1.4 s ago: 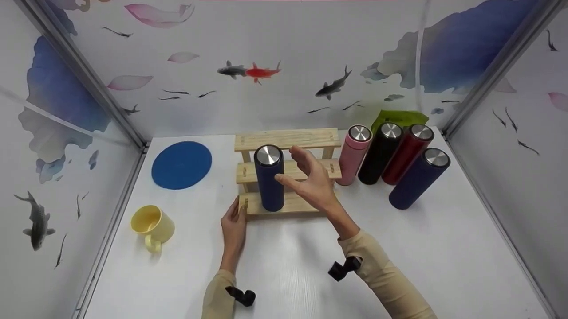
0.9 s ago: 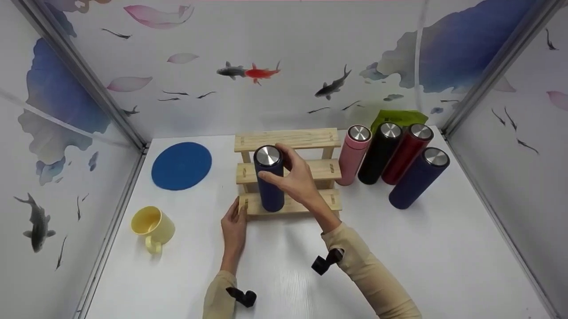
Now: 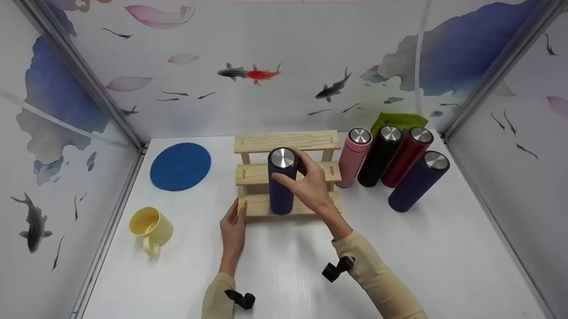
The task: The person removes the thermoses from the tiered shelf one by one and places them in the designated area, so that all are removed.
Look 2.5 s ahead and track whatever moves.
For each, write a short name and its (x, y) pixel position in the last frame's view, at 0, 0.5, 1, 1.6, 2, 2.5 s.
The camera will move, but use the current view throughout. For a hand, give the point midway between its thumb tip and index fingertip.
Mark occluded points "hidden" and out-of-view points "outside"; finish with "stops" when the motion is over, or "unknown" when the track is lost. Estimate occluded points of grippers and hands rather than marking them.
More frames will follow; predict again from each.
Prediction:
dark blue thermos: (282, 182) (304, 181) (327, 180) (360, 176) (375, 173) (382, 179)
right hand: (284, 162) (309, 163) (335, 162) (370, 156) (388, 153) (394, 158)

